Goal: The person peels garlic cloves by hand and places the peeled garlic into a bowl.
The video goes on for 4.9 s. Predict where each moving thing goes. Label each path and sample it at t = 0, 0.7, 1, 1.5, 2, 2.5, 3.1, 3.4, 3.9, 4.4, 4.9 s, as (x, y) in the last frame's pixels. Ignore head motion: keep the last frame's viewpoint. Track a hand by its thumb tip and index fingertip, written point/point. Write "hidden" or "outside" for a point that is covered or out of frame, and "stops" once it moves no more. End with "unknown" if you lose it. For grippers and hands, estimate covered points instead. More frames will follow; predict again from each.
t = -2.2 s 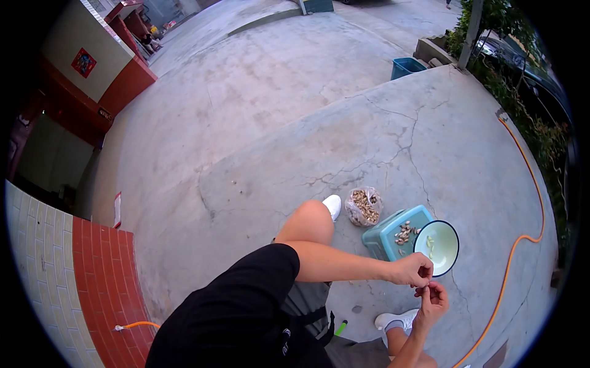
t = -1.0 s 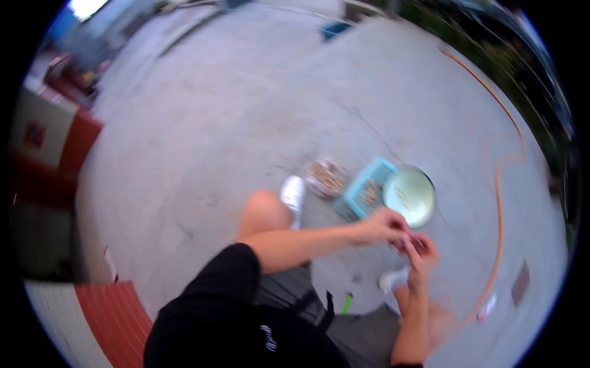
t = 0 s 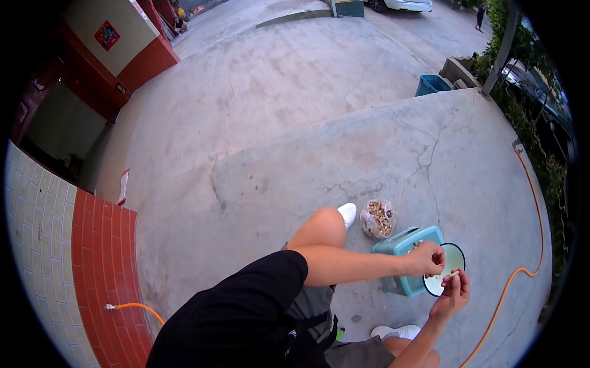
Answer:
small garlic clove: (454, 273) (455, 280) (448, 282) (444, 286) (445, 287) (436, 287) (434, 287) (436, 287) (434, 286) (442, 288) (430, 288)
left hand: (441, 270)/(439, 268) (407, 309)/(407, 311) (404, 320)/(404, 318) (440, 287)/(441, 282) (443, 285)/(440, 283) (444, 279)/(439, 280) (447, 279)/(443, 285) (444, 286)/(447, 285) (439, 286)/(441, 284) (428, 291)/(427, 290) (436, 291)/(438, 287)
right hand: (458, 274)/(460, 266) (461, 280)/(461, 274) (450, 283)/(449, 278) (446, 287)/(446, 284) (445, 287)/(442, 287) (441, 287)/(442, 286) (449, 294)/(449, 289) (450, 296)/(450, 290) (446, 294)/(448, 289) (454, 293)/(454, 290) (444, 292)/(441, 291)

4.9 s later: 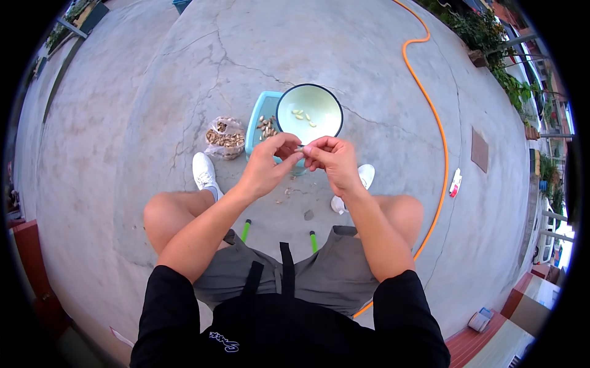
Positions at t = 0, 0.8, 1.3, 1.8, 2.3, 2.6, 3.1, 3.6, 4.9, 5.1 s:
small garlic clove: (302, 149) (321, 126) (309, 125) (309, 125) (309, 125) (309, 125) hidden hidden hidden hidden
small garlic clove: hidden hidden hidden hidden (267, 138) (267, 136) (303, 140) (300, 154) stops
left hand: (299, 153)/(297, 146) (300, 192)/(297, 186) (280, 193)/(280, 188) (268, 191)/(269, 187) (268, 190)/(267, 185) (275, 187)/(274, 178) (281, 158)/(276, 152) (289, 155)/(284, 153) (290, 151)/(283, 155) (289, 149)/(285, 154)
right hand: (309, 144)/(308, 145) (326, 123)/(326, 122) (278, 150)/(275, 146) (269, 145)/(268, 140) (267, 144)/(268, 142) (270, 138)/(270, 133) (305, 139)/(305, 138) (303, 150)/(302, 148) (300, 155)/(300, 155) (302, 152)/(301, 153)

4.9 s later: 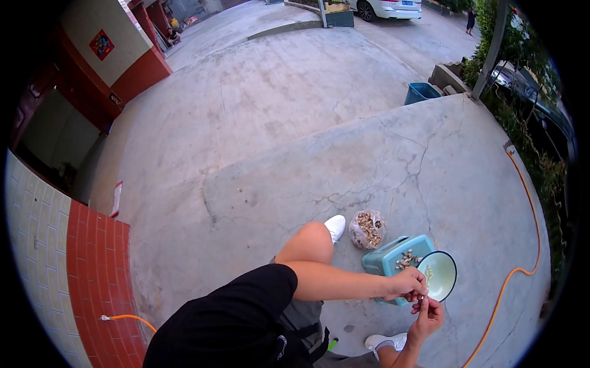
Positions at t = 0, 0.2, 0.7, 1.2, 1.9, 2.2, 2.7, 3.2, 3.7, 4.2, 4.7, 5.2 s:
small garlic clove: (425, 296) (427, 296) (427, 300) (427, 305) (423, 307) (421, 308) (421, 310) (419, 312) (423, 306) (421, 311) (426, 301) (426, 301)
left hand: (425, 290)/(420, 289) (429, 290)/(424, 291) (426, 292)/(423, 293) (427, 298)/(423, 299) (417, 305)/(414, 303) (416, 304)/(414, 303) (417, 306)/(414, 305) (415, 308)/(412, 306) (420, 303)/(418, 303) (423, 306)/(420, 306) (426, 298)/(424, 298) (423, 296)/(422, 295)
right hand: (427, 297)/(426, 297) (429, 297)/(428, 296) (430, 299)/(429, 299) (431, 304)/(431, 303) (426, 305)/(425, 305) (426, 307)/(426, 307) (426, 310)/(425, 308) (424, 312)/(422, 310) (427, 307)/(425, 305) (427, 311)/(430, 306) (428, 305)/(431, 297) (430, 303)/(430, 299)

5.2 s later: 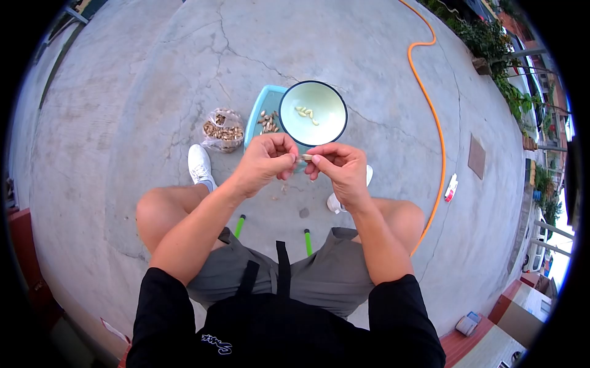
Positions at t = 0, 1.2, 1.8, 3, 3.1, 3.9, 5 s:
small garlic clove: (307, 157) (304, 154) (298, 158) (294, 154) (299, 155) (308, 150) (310, 129)
right hand: (315, 155)/(310, 150) (307, 151)/(308, 153) (304, 156)/(305, 154) (302, 155)/(298, 151) (306, 156)/(302, 147) (311, 152)/(309, 140) (312, 126)/(313, 126)

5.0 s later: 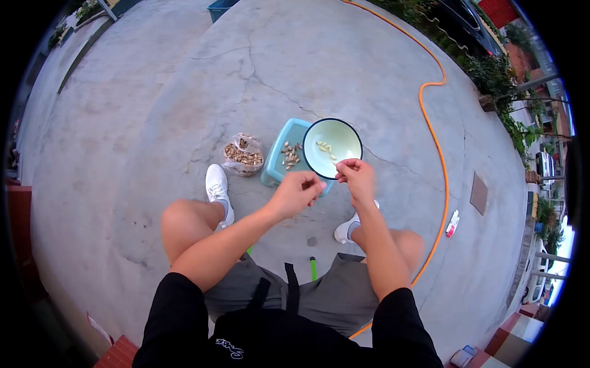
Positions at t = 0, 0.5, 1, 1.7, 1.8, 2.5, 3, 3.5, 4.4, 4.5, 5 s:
small garlic clove: hidden hidden hidden (283, 149) (284, 149) (318, 154) (334, 170) (337, 174) (325, 175) (325, 176) (324, 179)
left hand: (325, 185)/(319, 191) (305, 223)/(310, 217) (289, 234)/(291, 233) (289, 219)/(291, 216) (291, 217)/(292, 214) (295, 180)/(291, 176) (328, 171)/(330, 165) (334, 172)/(336, 167) (320, 175)/(320, 176) (320, 177)/(320, 177) (321, 180)/(318, 181)
right hand: (338, 163)/(339, 163) (318, 149)/(318, 145) (282, 167)/(283, 157) (282, 152)/(285, 148) (283, 151)/(287, 147) (323, 149)/(319, 151) (341, 169)/(335, 166) (341, 177)/(341, 168) (332, 178)/(332, 172) (332, 179)/(331, 173) (331, 183)/(330, 176)

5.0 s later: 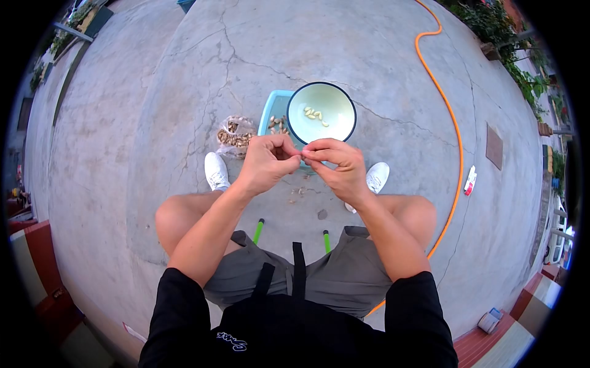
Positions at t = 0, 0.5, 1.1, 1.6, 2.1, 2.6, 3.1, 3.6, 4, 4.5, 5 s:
small garlic clove: (301, 155) (303, 154) (303, 154) (305, 151) (304, 147) (296, 144) (294, 142) (298, 142) (295, 141) (295, 143) (297, 146)
left hand: (298, 156)/(295, 157) (301, 152)/(298, 150) (301, 152)/(299, 150) (296, 154)/(294, 151) (296, 146)/(294, 145) (287, 147)/(284, 146) (284, 147)/(279, 143) (289, 150)/(283, 145) (285, 148)/(280, 143) (284, 150)/(281, 147) (285, 154)/(284, 151)
right hand: (310, 158)/(307, 150) (311, 156)/(307, 147) (308, 155)/(305, 144) (312, 151)/(307, 141) (308, 147)/(305, 142) (302, 140)/(299, 136) (299, 140)/(296, 135) (304, 140)/(299, 136) (301, 139)/(297, 135) (300, 139)/(300, 141) (300, 140)/(302, 143)

